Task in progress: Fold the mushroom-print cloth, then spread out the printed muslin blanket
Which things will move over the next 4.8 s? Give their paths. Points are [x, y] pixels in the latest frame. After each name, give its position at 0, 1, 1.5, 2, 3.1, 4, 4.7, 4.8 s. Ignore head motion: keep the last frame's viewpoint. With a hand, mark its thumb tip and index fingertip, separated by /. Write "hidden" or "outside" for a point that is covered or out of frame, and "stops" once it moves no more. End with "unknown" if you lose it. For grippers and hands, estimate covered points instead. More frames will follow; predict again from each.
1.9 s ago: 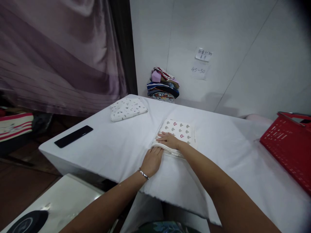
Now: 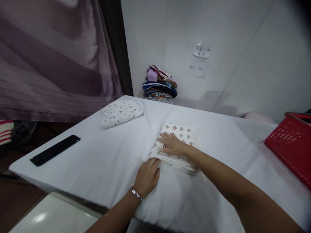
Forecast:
folded mushroom-print cloth: [176, 145] [178, 143] [178, 143] [177, 143] [178, 141] [180, 149] [180, 156] [180, 157]
left hand: [158, 170]/[162, 162] [165, 161]/[169, 157] [165, 161]/[167, 158] [171, 163]/[176, 158] [169, 147]/[168, 139] [170, 138]/[166, 136] [135, 137]/[129, 132] [134, 138]/[128, 132]
right hand: [162, 151]/[158, 139] [189, 170]/[183, 159] [193, 163]/[185, 157] [192, 166]/[184, 160] [179, 145]/[186, 137] [197, 154]/[201, 144] [199, 164]/[204, 155] [199, 164]/[203, 154]

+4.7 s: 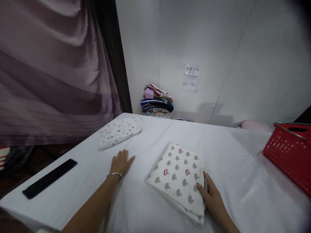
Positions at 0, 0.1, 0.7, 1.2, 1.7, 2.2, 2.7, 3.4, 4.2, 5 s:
folded mushroom-print cloth: [181, 177] [181, 177] [180, 173] [178, 172] [173, 156] stops
left hand: [134, 158]/[128, 152] [133, 159]/[127, 152] [150, 164]/[146, 158] [161, 164]/[158, 161] [173, 163]/[173, 155] [162, 180]/[164, 170] [169, 181]/[169, 173] [176, 178]/[179, 170] [176, 179]/[176, 175] [174, 175]/[175, 173]
right hand: [200, 185]/[204, 173] [200, 185]/[204, 173] [199, 180]/[202, 167] [195, 164]/[193, 153] [193, 163]/[195, 155] [195, 164]/[196, 162] [200, 170]/[198, 163] [194, 170]/[191, 168] [195, 177]/[191, 172] [193, 173]/[190, 171]

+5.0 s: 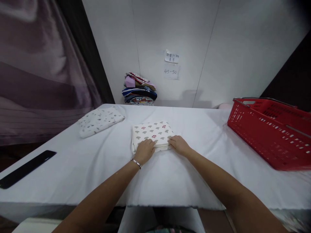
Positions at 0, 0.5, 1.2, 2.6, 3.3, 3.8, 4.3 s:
left hand: [154, 148]/[155, 146] [155, 152]/[156, 147] [153, 150]/[155, 146] [155, 147]/[157, 143] [157, 147]/[158, 145] [156, 144]/[159, 143] [163, 142]/[165, 142]

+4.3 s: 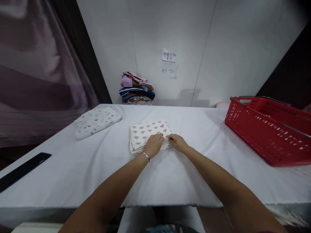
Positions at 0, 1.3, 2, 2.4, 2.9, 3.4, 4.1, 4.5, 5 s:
left hand: [161, 142]/[163, 141] [164, 144]/[165, 144] [159, 146]/[161, 145] [139, 151]/[140, 150] [133, 154]/[134, 155] [135, 149]/[131, 151] [135, 150]/[131, 149] [164, 146]/[165, 145] [171, 142]/[171, 142]
right hand: [171, 140]/[168, 141] [172, 143]/[170, 141] [174, 144]/[171, 142] [174, 144]/[170, 142] [174, 145]/[170, 143] [172, 139]/[173, 136] [172, 138]/[173, 135] [175, 142]/[175, 140] [175, 142]/[174, 139]

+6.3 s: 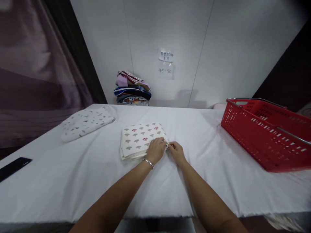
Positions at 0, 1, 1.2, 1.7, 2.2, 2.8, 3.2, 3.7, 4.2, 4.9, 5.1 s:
left hand: [165, 145]/[167, 144] [164, 147]/[165, 148] [165, 147]/[167, 147] [167, 146]/[167, 146] [166, 146]/[168, 146] [166, 145]/[166, 146] [166, 145]/[167, 144] [154, 150]/[156, 146] [147, 152]/[152, 150] [141, 154]/[146, 152] [141, 155]/[147, 154]

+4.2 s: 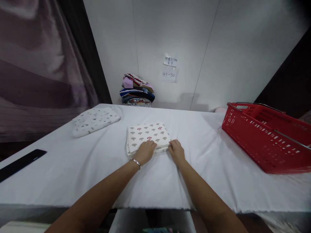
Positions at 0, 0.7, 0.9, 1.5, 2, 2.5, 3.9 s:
folded mushroom-print cloth: [148, 138] [149, 138] [148, 139] [148, 138] [147, 138] [147, 139] [150, 147]
left hand: [151, 149]/[156, 148] [145, 151]/[150, 149] [146, 151]/[151, 151] [138, 153]/[144, 150] [145, 138]/[144, 135] [144, 141]/[140, 135] [143, 140]/[139, 134]
right hand: [171, 146]/[168, 143] [170, 147]/[166, 145] [170, 146]/[166, 145] [170, 149]/[166, 147] [159, 140]/[155, 136] [154, 137]/[157, 131] [156, 138]/[160, 132]

